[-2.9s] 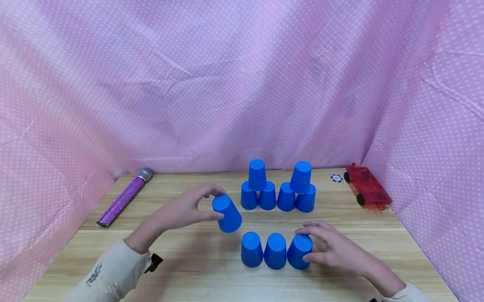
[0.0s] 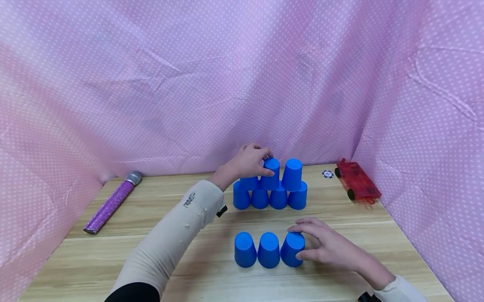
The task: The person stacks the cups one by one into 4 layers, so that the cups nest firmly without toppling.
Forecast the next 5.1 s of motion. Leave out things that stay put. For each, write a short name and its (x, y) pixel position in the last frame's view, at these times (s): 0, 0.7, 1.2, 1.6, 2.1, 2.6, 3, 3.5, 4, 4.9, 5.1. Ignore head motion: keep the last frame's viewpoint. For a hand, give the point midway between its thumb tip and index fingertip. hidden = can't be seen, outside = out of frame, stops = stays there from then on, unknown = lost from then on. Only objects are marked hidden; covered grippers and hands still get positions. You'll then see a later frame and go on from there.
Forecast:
blue plastic cup: (293, 249) (293, 249) (293, 249) (293, 249) (293, 249) (293, 249) (293, 249) (293, 249) (292, 249) (296, 214) (297, 190)
left hand: (272, 166) (272, 163) (260, 174) (240, 213) (239, 243) (245, 246) stops

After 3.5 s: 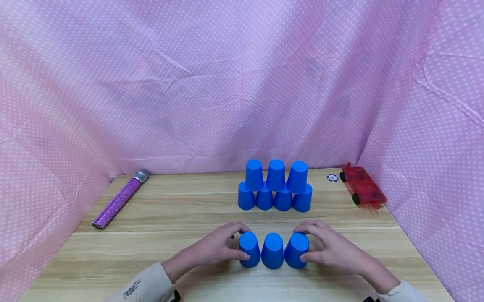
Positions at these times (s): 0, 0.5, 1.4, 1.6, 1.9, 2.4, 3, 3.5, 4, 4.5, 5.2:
blue plastic cup: (297, 251) (296, 250) (301, 215) (302, 191) (300, 164) (292, 151) stops
right hand: (297, 245) (297, 245) (302, 209) (305, 185) (303, 156) (293, 142) (291, 141) (290, 142) (290, 142) (291, 142) (303, 136)

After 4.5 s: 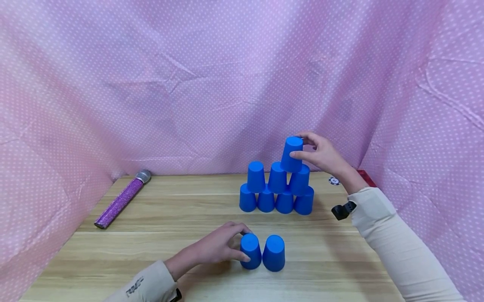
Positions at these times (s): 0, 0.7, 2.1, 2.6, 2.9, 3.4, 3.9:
blue plastic cup: (251, 251) (251, 251) (251, 251) (249, 249) (245, 235) (241, 178) (258, 150)
left hand: (250, 249) (247, 248) (247, 248) (248, 247) (244, 229) (241, 173) (257, 143)
right hand: (293, 144) (305, 138) (270, 247) stops

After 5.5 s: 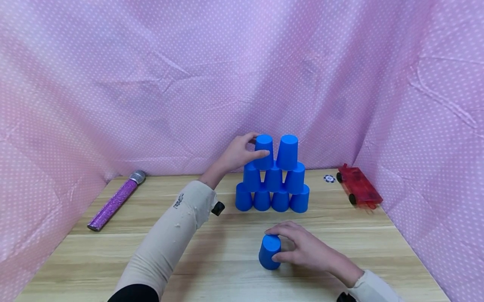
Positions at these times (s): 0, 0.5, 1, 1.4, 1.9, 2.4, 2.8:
blue plastic cup: (270, 252) (270, 252) (270, 252) (270, 252) (270, 251) (274, 245) (295, 181)
left hand: (264, 146) (238, 152) (238, 187) (244, 195) stops

